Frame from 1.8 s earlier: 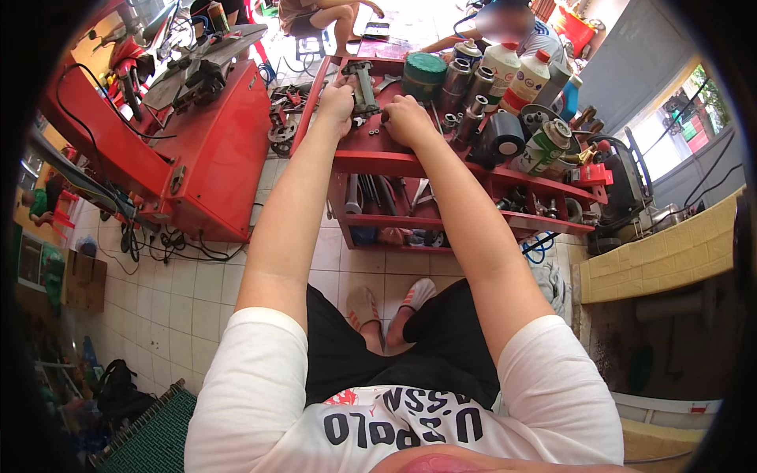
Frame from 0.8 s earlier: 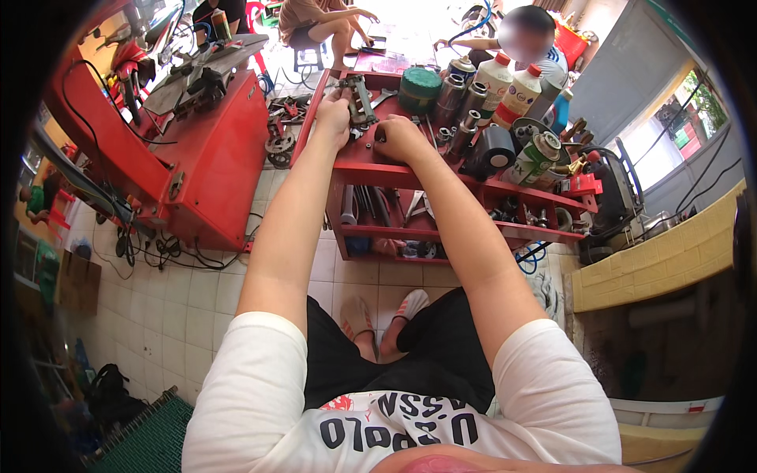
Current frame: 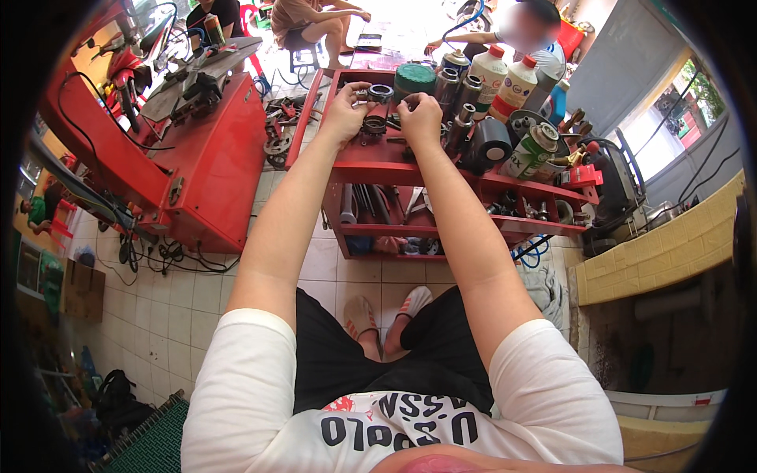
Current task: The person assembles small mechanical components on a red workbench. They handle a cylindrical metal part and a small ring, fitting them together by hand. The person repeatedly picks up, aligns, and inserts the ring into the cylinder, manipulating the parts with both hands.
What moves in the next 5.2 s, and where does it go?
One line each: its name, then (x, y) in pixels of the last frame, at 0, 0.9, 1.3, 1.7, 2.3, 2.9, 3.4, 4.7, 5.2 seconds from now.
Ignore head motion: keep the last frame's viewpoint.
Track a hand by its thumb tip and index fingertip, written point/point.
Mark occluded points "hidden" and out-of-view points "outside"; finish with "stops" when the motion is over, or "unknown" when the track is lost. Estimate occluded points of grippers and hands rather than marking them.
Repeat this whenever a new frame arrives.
right hand: (402, 104)/(407, 104) (400, 95)/(405, 94) (384, 102)/(387, 95) (384, 101)/(386, 93) (384, 103)/(385, 93) (384, 102)/(377, 87) (383, 104)/(377, 91) stops

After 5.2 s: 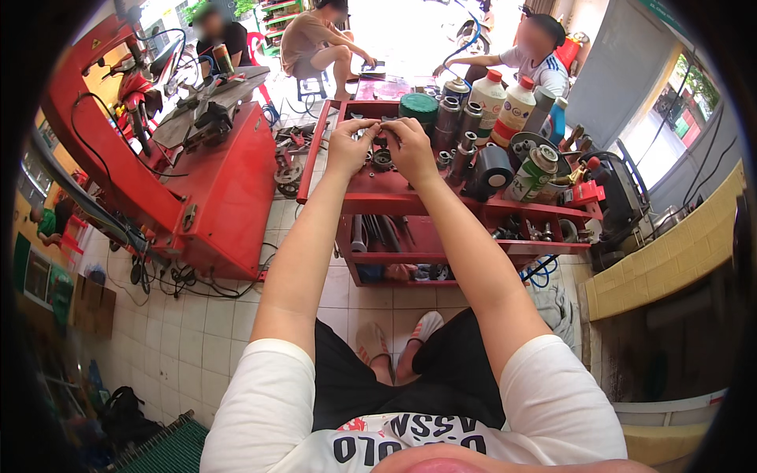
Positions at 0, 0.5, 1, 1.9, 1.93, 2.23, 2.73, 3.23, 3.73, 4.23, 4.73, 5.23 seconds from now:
left hand: (377, 127)/(374, 123) (375, 125)/(373, 125) (376, 125)/(373, 127) (377, 131)/(378, 123) (377, 130)/(378, 123) (376, 127)/(378, 124) (376, 130)/(378, 123) (378, 127)/(378, 121) (377, 128)/(376, 120) (378, 129)/(366, 113) (372, 125)/(359, 116) (374, 128)/(358, 116)
right hand: (387, 133)/(386, 125) (387, 134)/(384, 125) (386, 135)/(384, 126) (389, 132)/(387, 125) (389, 132)/(386, 125) (388, 133)/(385, 127) (388, 134)/(385, 127) (389, 133)/(386, 128) (387, 133)/(384, 128) (389, 131)/(387, 126) (390, 129)/(393, 121) (390, 128)/(399, 115)

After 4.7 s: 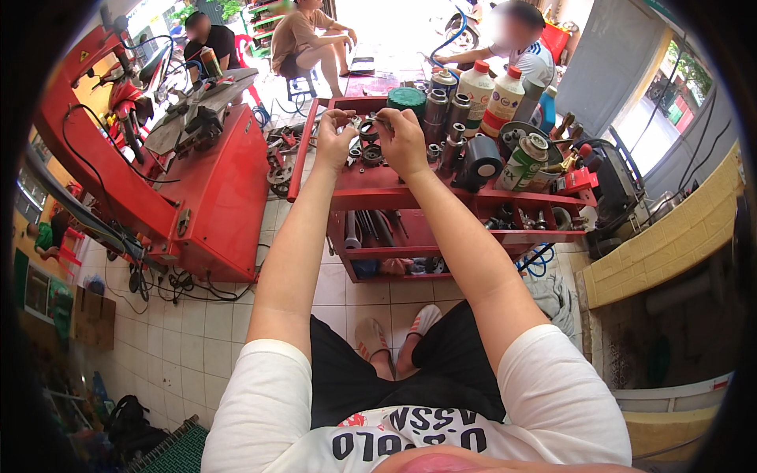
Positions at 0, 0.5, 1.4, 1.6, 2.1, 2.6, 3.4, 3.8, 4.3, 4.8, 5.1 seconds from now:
left hand: (360, 120)/(347, 112) (362, 124)/(346, 112) (366, 121)/(354, 111) (365, 122)/(363, 119) (359, 118)/(360, 116) (362, 122)/(363, 115) (363, 127)/(355, 112) (362, 123)/(353, 113) (365, 124)/(367, 120) (365, 125)/(364, 113) (364, 127)/(360, 111)

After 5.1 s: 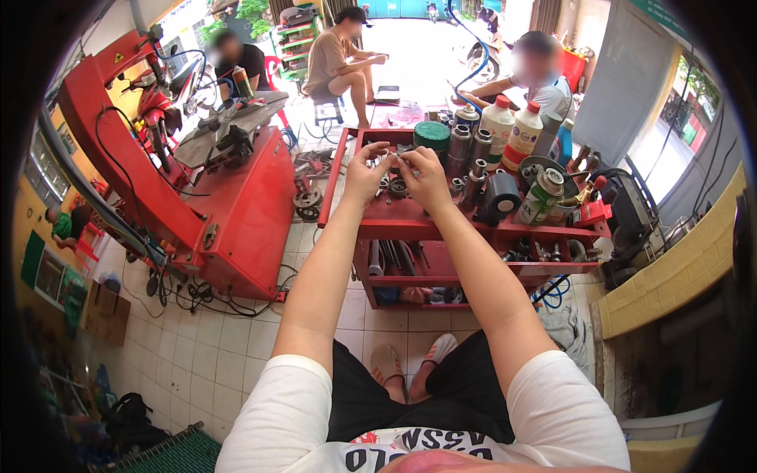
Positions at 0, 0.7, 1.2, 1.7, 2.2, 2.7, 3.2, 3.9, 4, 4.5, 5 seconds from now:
left hand: (392, 160)/(388, 144) (389, 157)/(379, 147) (396, 159)/(395, 153) (398, 162)/(395, 153) (396, 159)/(397, 154) (397, 160)/(395, 154) (396, 160)/(395, 153) (384, 169)/(373, 161) (384, 170)/(372, 162) (382, 160)/(381, 154) (382, 160)/(381, 156)
right hand: (402, 163)/(404, 158) (402, 161)/(405, 157) (402, 163)/(405, 158) (406, 161)/(407, 155) (402, 166)/(404, 157) (404, 165)/(405, 158) (404, 164)/(406, 156) (416, 164)/(420, 163) (415, 164)/(419, 164) (412, 165)/(417, 161) (411, 165)/(413, 158)

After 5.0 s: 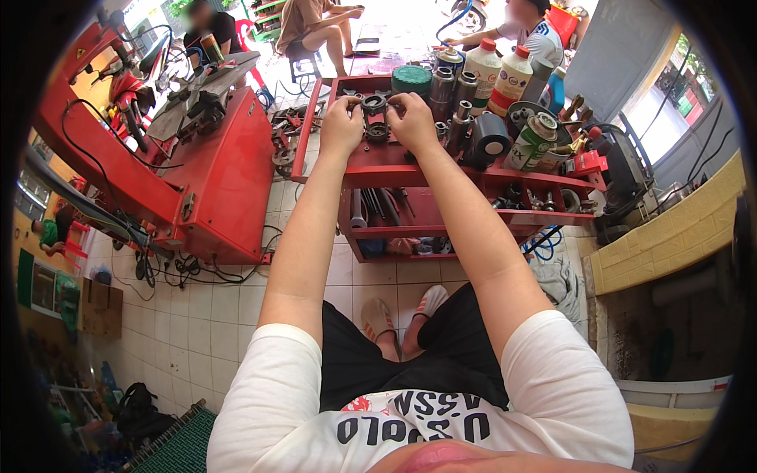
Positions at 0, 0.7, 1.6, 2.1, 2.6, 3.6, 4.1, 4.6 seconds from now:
right hand: (390, 110)/(391, 102) (391, 108)/(393, 103) (391, 107)/(391, 101) (393, 107)/(392, 102) (387, 107)/(389, 102) (384, 107)/(385, 102) (375, 118)/(384, 106) (385, 116)/(394, 109)

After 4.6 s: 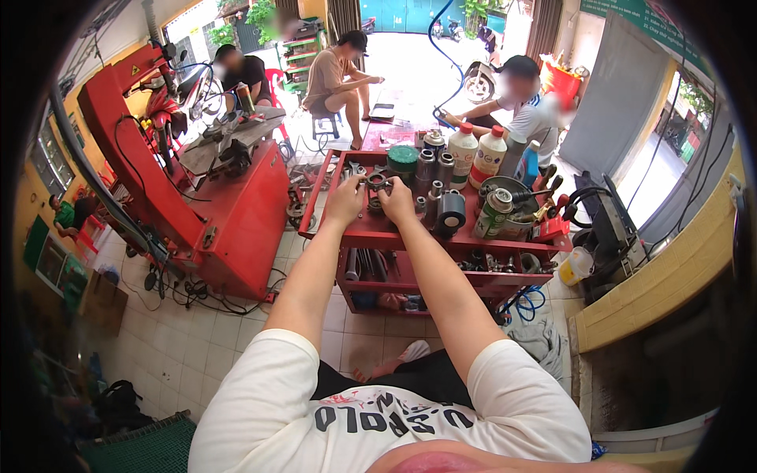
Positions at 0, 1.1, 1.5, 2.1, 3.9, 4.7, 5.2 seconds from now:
cylindrical metal assembly with ring ends: (376, 190) (394, 182) (380, 182) (379, 180) (363, 193) (367, 187) (368, 189)
left hand: (365, 185)/(364, 178) (372, 198)/(369, 193) (360, 181)/(359, 176) (375, 188)/(369, 185) stops
right hand: (382, 188)/(390, 182) (395, 179)/(404, 174) (384, 184)/(392, 176) (383, 183)/(391, 173) (372, 190)/(374, 185) stops

